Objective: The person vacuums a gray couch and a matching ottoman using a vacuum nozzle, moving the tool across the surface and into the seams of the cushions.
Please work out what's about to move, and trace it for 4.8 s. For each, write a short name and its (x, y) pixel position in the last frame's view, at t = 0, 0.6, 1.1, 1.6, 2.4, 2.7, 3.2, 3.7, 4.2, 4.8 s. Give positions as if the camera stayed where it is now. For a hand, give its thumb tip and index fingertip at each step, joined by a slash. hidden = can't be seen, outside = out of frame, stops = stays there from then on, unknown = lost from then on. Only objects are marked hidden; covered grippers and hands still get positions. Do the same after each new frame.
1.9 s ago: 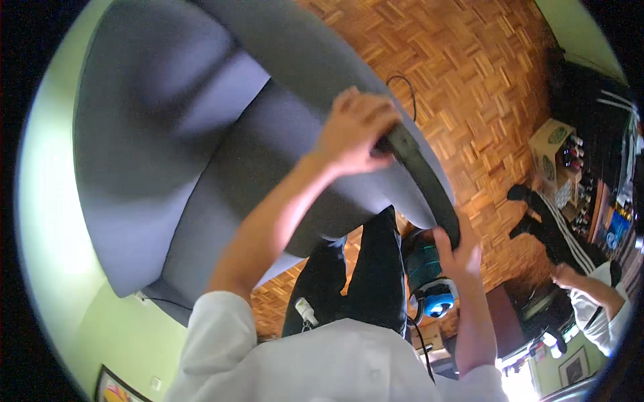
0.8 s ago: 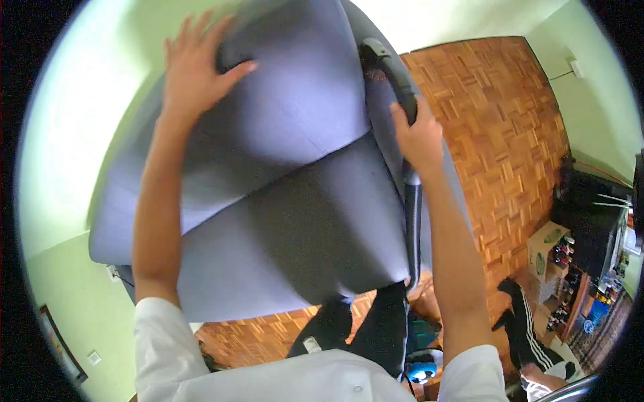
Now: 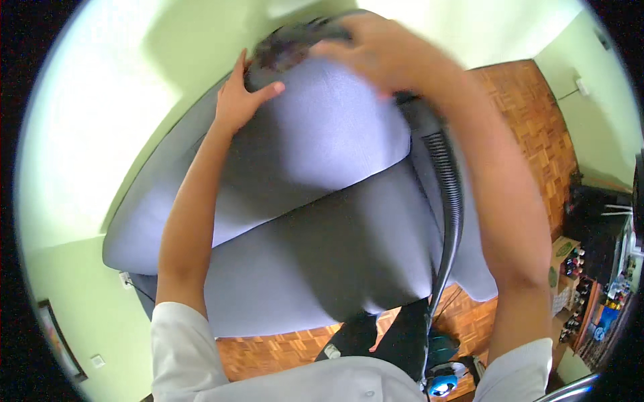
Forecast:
black vacuum hose with curved brush nozzle: (327, 35) (401, 7) (185, 189) (231, 116) (413, 147) (425, 168) (435, 189) (419, 187) (336, 227) (364, 300)
left hand: (281, 86)/(248, 55) (379, 30)/(344, 9) (183, 169)/(158, 166) (228, 122)/(198, 113) (406, 114)/(409, 87) (412, 139)/(419, 113) (409, 166)/(413, 130) (407, 181)/(404, 159) (316, 225)/(303, 210) (348, 304)/(340, 290)
right hand: (319, 55)/(342, 44) (376, 29)/(404, 39) (187, 215)/(191, 184) (224, 145)/(238, 120) (399, 195)/(411, 189) (419, 196)/(421, 200) (439, 210)/(446, 208) (415, 208)/(429, 201) (340, 243)/(347, 223) (387, 308)/(387, 295)

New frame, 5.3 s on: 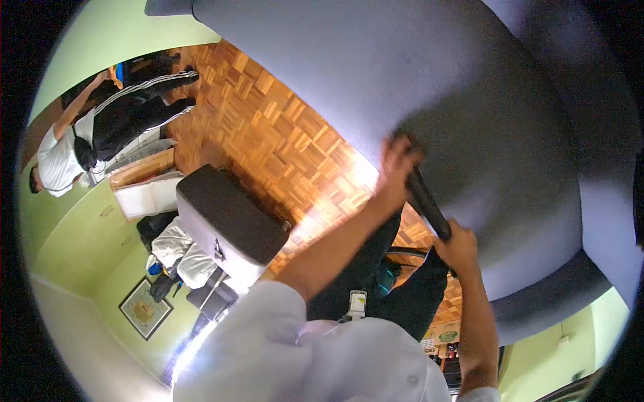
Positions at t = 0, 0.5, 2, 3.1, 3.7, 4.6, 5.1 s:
black vacuum hose with curved brush nozzle: (423, 199) (323, 131) outside (356, 189) (428, 254) (443, 272) (436, 241)
left hand: (414, 175)/(419, 156) (321, 103)/(309, 83) outside (368, 168)/(377, 128) (455, 255)/(459, 253) (460, 268)/(459, 275) (458, 236)/(456, 234)
right hand: (436, 238)/(448, 223) (338, 168)/(349, 149) outside (340, 230)/(348, 234) (398, 258)/(403, 255) (441, 268)/(442, 265) (433, 247)/(432, 243)

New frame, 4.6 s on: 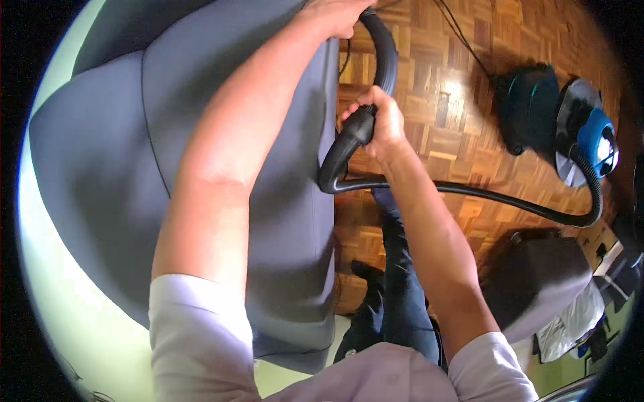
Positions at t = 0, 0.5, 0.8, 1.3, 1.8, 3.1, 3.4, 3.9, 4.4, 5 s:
black vacuum hose with curved brush nozzle: (385, 55) (363, 109) (353, 226) (358, 272) (356, 260) (381, 240) (348, 267) (367, 259) (377, 262) (355, 321)
left hand: (353, 27)/(371, 4) (335, 76)/(344, 70) (334, 197)/(339, 188) (331, 223)/(343, 211) (308, 251)/(299, 238) (310, 253)/(301, 241) (319, 263)/(310, 260) (358, 293)/(359, 286) (359, 290)/(362, 283) (341, 316)/(343, 312)
right hand: (362, 96)/(357, 101) (350, 143)/(350, 147) (345, 258)/(344, 263) (343, 311)/(342, 315) (354, 290)/(356, 291) (393, 265)/(394, 265) (354, 275)/(354, 276) (377, 278)/(385, 275) (386, 280)/(392, 278) (370, 335)/(371, 333)

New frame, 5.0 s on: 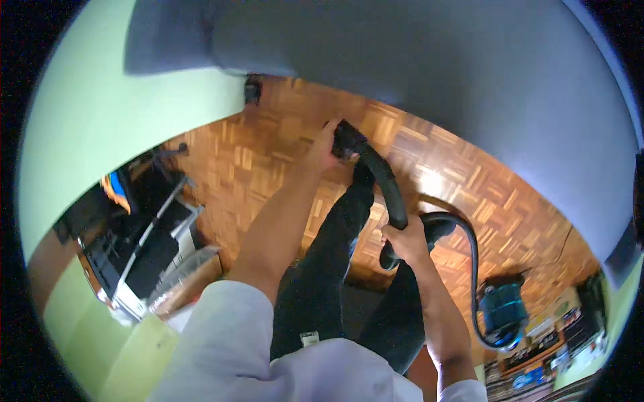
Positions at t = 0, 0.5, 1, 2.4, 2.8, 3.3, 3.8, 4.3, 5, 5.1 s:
black vacuum hose with curved brush nozzle: (382, 176) (294, 115) (278, 103) (403, 173) (337, 11) (520, 211) (555, 246) (425, 347) (377, 355) (371, 359)
left hand: (339, 117)/(351, 123) (256, 82)/(274, 85) (243, 81)/(256, 84) (394, 113)/(366, 92) outside (552, 170)/(541, 141) (579, 231)/(579, 212) (491, 297)/(486, 280) (372, 354)/(380, 363) (367, 361)/(374, 370)
right hand: (386, 229)/(390, 230) (321, 124)/(323, 107) (301, 114)/(302, 99) (409, 221)/(420, 199) (350, 51)/(364, 47) (503, 238)/(507, 226) (547, 264)/(532, 265) (421, 344)/(415, 339) (376, 353)/(368, 348) (374, 358)/(366, 351)

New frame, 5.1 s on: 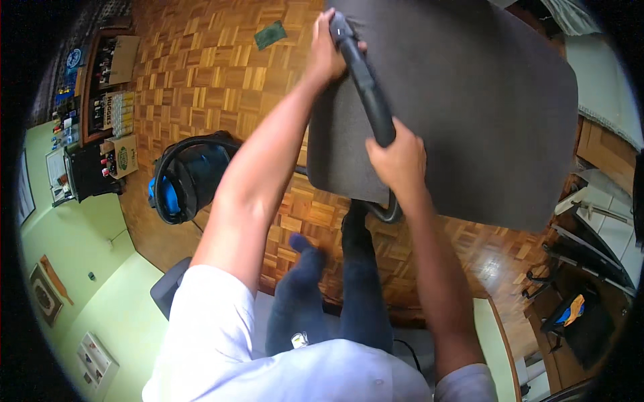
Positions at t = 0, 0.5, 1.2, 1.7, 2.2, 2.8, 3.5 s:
black vacuum hose with curved brush nozzle: (368, 92) (330, 202) (306, 143) (290, 148) (286, 9) (325, 54) (382, 15)
left hand: (369, 44)/(331, 9) (345, 147)/(309, 128) (327, 125)/(324, 123) (325, 130)/(318, 131) outside (358, 38)/(362, 47) outside
right hand: (369, 143)/(392, 125) (347, 262)/(364, 236) (279, 145)/(297, 117) (260, 168)/(281, 135) (262, 26)/(281, 5) (300, 68)/(314, 50) (348, 44)/(392, 17)

